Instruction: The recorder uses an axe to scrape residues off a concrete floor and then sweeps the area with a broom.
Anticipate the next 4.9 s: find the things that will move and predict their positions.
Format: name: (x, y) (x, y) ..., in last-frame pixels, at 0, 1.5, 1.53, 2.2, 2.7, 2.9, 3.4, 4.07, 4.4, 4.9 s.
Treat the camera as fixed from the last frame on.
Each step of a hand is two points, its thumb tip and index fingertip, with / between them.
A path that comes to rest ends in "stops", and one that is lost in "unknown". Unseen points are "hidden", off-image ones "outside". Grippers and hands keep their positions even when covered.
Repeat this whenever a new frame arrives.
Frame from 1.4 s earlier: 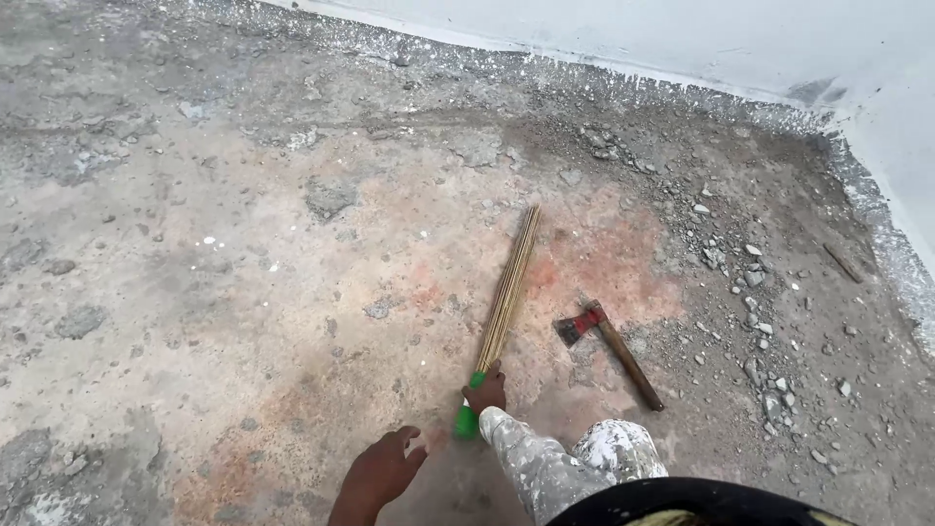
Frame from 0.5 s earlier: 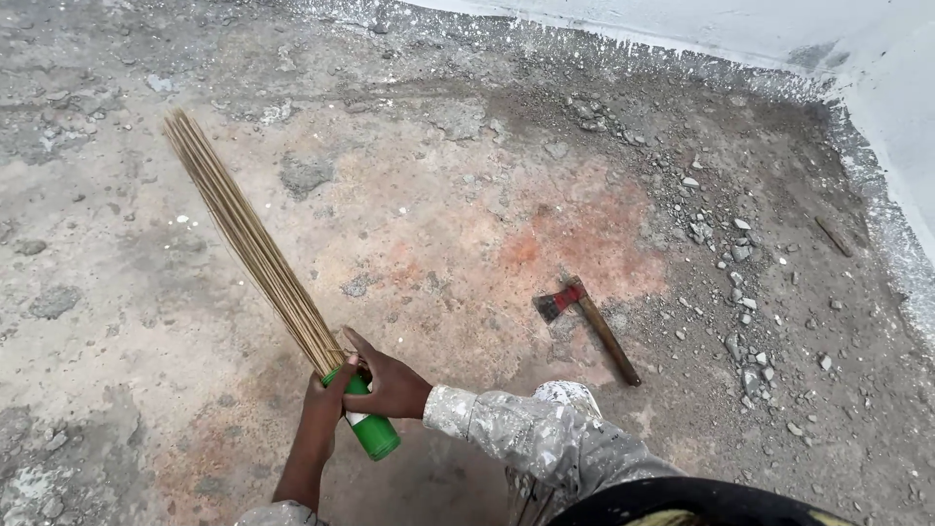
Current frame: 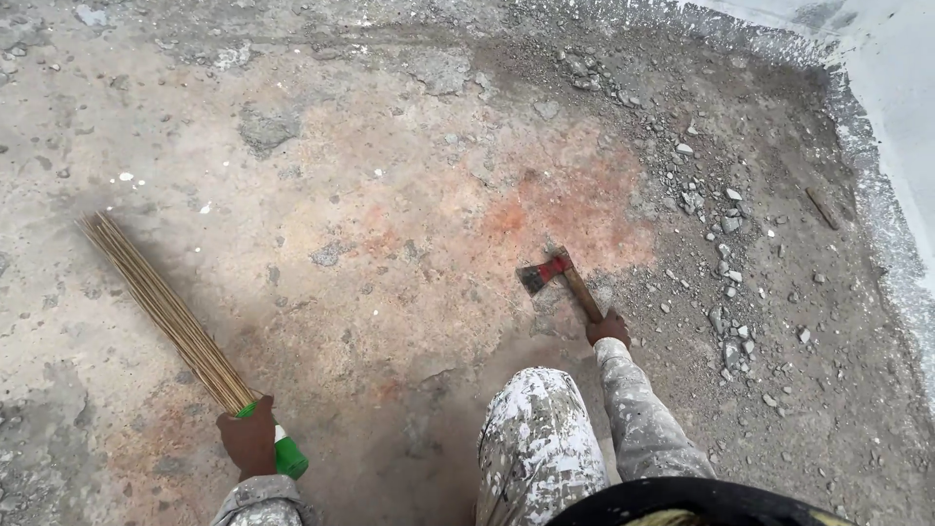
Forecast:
straw broom with green handle: (196, 345) (222, 353) stops
red-headed axe with wooden handle: (576, 285) (458, 278) (457, 279) (485, 255) (427, 176) (381, 210) (388, 254) (352, 269) (357, 290) (359, 297)
left hand: (273, 399)/(240, 415) (314, 450)/(240, 449) (314, 450)/(240, 448) (313, 451)/(244, 449) (311, 453)/(245, 449) (311, 454)/(246, 449) (313, 452)/(247, 448) stops
right hand: (587, 324)/(610, 307) (465, 309)/(471, 315) (463, 314)/(468, 319) (475, 300)/(481, 309) (422, 235)/(427, 244) (374, 259)/(381, 268) (373, 299)/(380, 306) (351, 308)/(362, 318) (359, 310)/(367, 317) (359, 320)/(369, 328)

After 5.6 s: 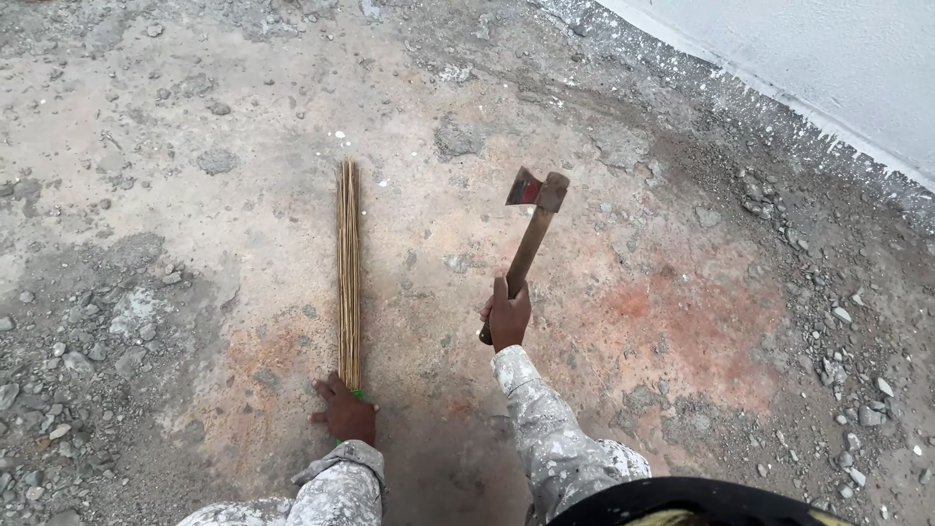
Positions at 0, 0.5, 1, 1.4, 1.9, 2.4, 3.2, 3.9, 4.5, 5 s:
red-headed axe with wooden handle: (530, 240) (543, 246) (531, 259) (531, 264) (529, 257) (536, 263) (528, 263) (503, 301) (507, 274) (522, 322)
right hand: (498, 276)/(497, 288) (506, 280)/(503, 292) (492, 295)/(492, 306) (500, 296)/(498, 309) (492, 292)/(492, 305) (500, 296)/(496, 309) (500, 295)/(498, 306) (491, 320)/(492, 331) (494, 309)/(495, 319) (532, 356)/(546, 351)

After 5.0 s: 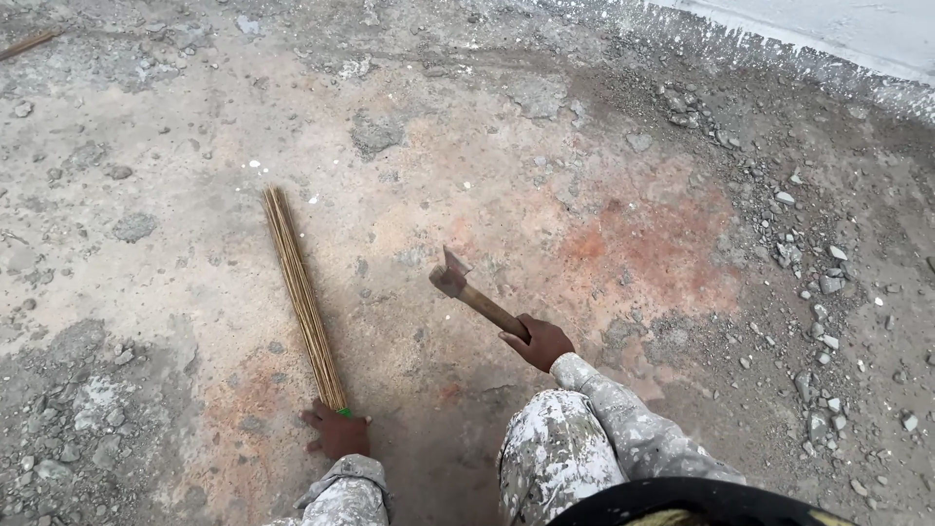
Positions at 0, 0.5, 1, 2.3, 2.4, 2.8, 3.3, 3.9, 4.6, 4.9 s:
red-headed axe with wooden handle: (485, 305) (487, 328) (457, 357) (691, 403) (638, 410) (689, 423) (685, 424) (676, 422) (660, 386) (783, 404)
right hand: (502, 335)/(516, 326) (496, 358)/(513, 354) (488, 378)/(508, 371) (663, 424)/(641, 440) (637, 425)/(621, 448) (656, 436)/(630, 453) (655, 434)/(627, 447) (648, 430)/(625, 443) (645, 399)/(623, 423) (739, 404)/(704, 401)

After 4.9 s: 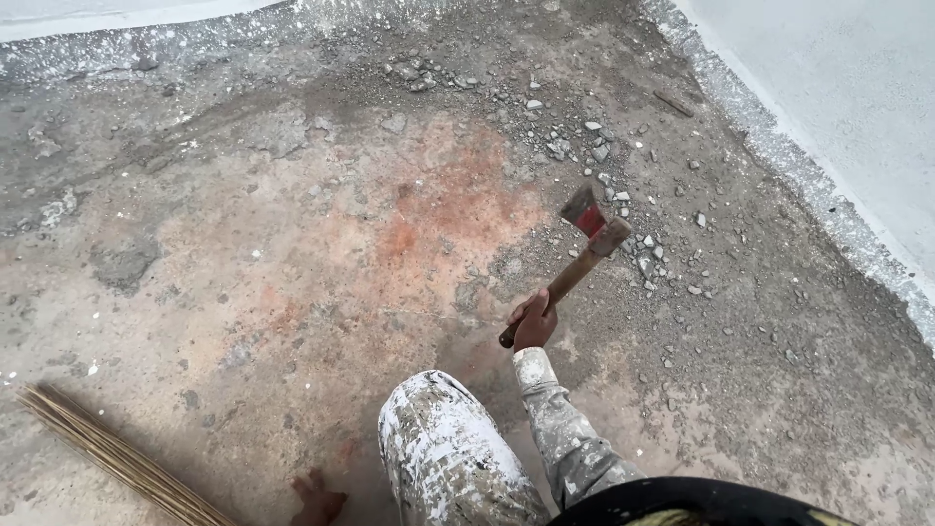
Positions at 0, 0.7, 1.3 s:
red-headed axe with wooden handle: (573, 269) (498, 303) (503, 312)
right hand: (547, 290)/(528, 304) (505, 312)/(495, 335) (489, 338)/(487, 362)

